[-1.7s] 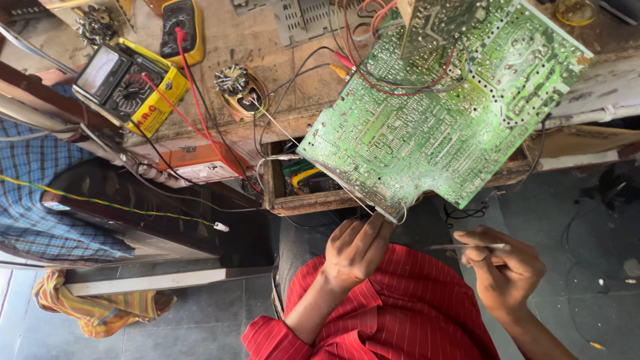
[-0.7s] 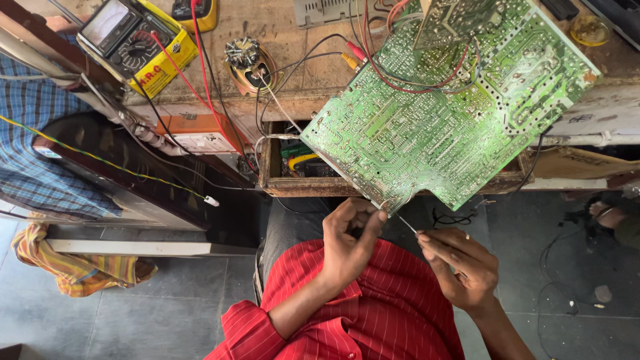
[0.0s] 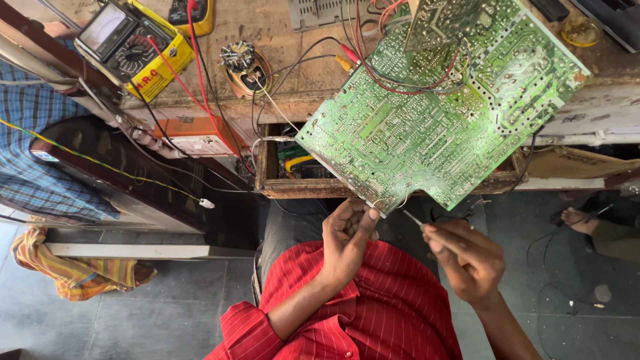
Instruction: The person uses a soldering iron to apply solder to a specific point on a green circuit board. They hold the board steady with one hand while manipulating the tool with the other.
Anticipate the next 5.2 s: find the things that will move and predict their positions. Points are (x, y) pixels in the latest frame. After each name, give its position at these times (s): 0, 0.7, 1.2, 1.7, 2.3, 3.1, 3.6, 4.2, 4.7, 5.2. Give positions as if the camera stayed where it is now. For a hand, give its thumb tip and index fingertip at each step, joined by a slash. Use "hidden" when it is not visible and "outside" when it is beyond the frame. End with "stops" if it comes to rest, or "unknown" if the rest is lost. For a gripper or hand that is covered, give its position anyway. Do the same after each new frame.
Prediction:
thin metal hand tool: (432, 237) (430, 240) (425, 240) (434, 262) (429, 256) (430, 252) (431, 254) (432, 253) stops
left hand: (373, 211)/(377, 210) (373, 210)/(378, 209) (375, 210)/(380, 210) (392, 224)/(381, 208) (384, 220)/(381, 212) (368, 210)/(379, 211) stops
right hand: (435, 241)/(430, 229) (432, 243)/(427, 232) (428, 246)/(421, 239) (423, 266)/(415, 240) (406, 238)/(405, 226) (404, 234)/(402, 225) (407, 236)/(403, 224) (404, 238)/(401, 226) (406, 235)/(403, 226) (410, 232)/(407, 221)

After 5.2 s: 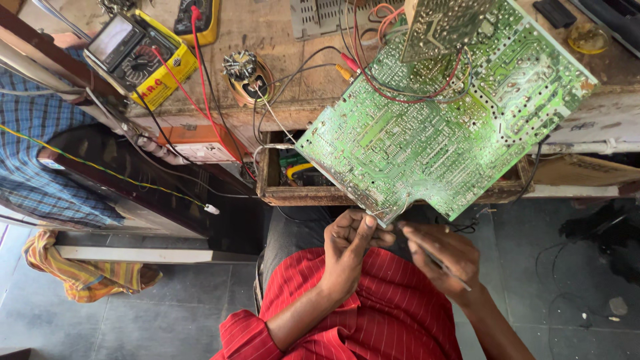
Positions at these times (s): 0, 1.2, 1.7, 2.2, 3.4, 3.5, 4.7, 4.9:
thin metal hand tool: (436, 260) (427, 260) stops
right hand: (411, 241)/(408, 230) (404, 240)/(402, 227) (403, 241)/(400, 227) (399, 242)/(395, 231) (400, 245)/(397, 233) (404, 243)/(400, 231) stops

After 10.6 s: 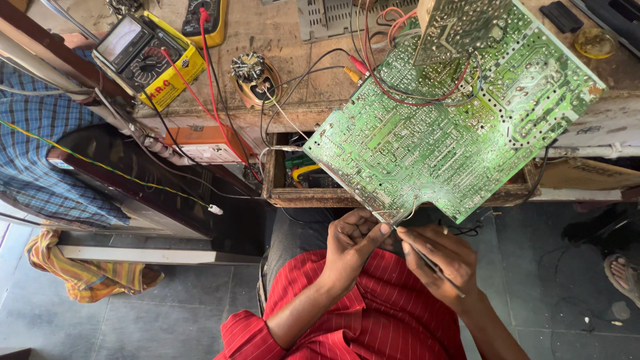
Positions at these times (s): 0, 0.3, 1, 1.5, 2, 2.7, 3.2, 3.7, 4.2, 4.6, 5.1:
thin metal hand tool: (429, 263) (431, 261) (433, 260) (421, 263) (425, 272) (385, 278) (334, 246) (337, 222) (363, 220) (368, 222) (357, 218)
left hand: (386, 226)/(387, 218) (384, 226)/(386, 218) (385, 226)/(386, 219) (376, 219)/(380, 218) (374, 221)/(378, 221) (360, 207)/(374, 217) (349, 199)/(367, 212) (331, 230)/(340, 211) (361, 235)/(358, 217) (364, 238)/(363, 221) (351, 234)/(351, 217)
right hand: (405, 241)/(401, 229) (406, 240)/(401, 227) (407, 238)/(404, 226) (401, 242)/(398, 231) (408, 246)/(410, 233) (366, 267)/(385, 231) (335, 255)/(353, 217) (410, 238)/(414, 207) (433, 220)/(432, 203) stops

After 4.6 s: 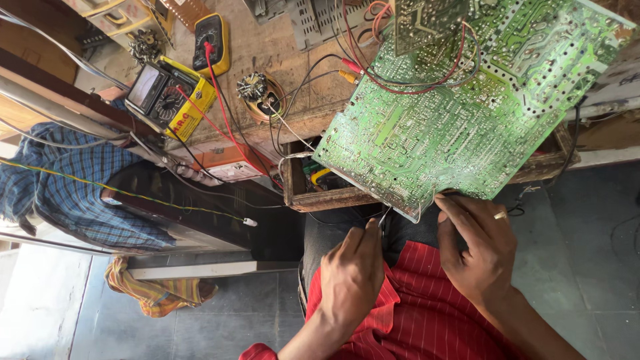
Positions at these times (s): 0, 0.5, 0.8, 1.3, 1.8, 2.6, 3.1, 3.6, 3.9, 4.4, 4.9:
thin metal hand tool: (380, 222) (368, 219) (378, 222) (373, 219) (384, 226) (366, 231) (396, 261) (409, 276) (401, 275) (402, 274) (391, 279)
left hand: (378, 239)/(375, 221) (364, 236)/(362, 218) (373, 243)/(371, 220) (370, 237)/(366, 219) (376, 247)/(377, 226) (361, 239)/(363, 228) (392, 281)/(393, 267) (358, 238)/(363, 230) (364, 238)/(369, 227) (369, 235)/(370, 224) (372, 233)/(377, 225)
right hand: (447, 212)/(439, 195) (445, 211)/(437, 194) (447, 212)/(438, 194) (447, 214)/(438, 195) (447, 213)/(438, 195) (444, 220)/(437, 203) (410, 254)/(408, 241) (390, 252)/(383, 229) (379, 253)/(373, 235) (385, 248)/(377, 234) (377, 253)/(370, 239)

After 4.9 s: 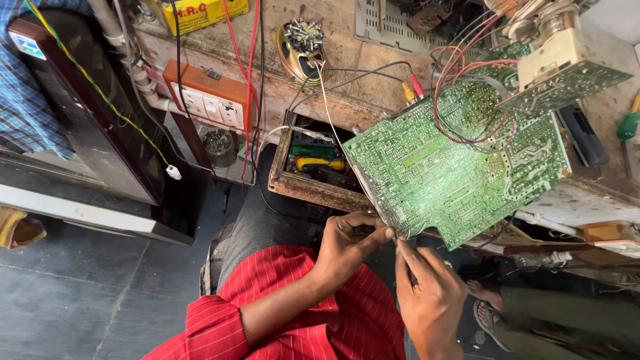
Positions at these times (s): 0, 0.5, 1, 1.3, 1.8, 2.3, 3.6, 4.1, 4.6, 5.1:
thin metal hand tool: (412, 277) (399, 279) (404, 280) (402, 280) (410, 280) (407, 277) (412, 282) (412, 281) (414, 280) (438, 286)
right hand: (401, 251)/(403, 237) (389, 253)/(394, 240) (397, 253)/(402, 242) (394, 254)/(399, 240) (400, 251)/(407, 241) (398, 254)/(404, 240) (401, 259)/(409, 245) (402, 260)/(410, 245) (404, 258)/(412, 243) (421, 261)/(428, 246)

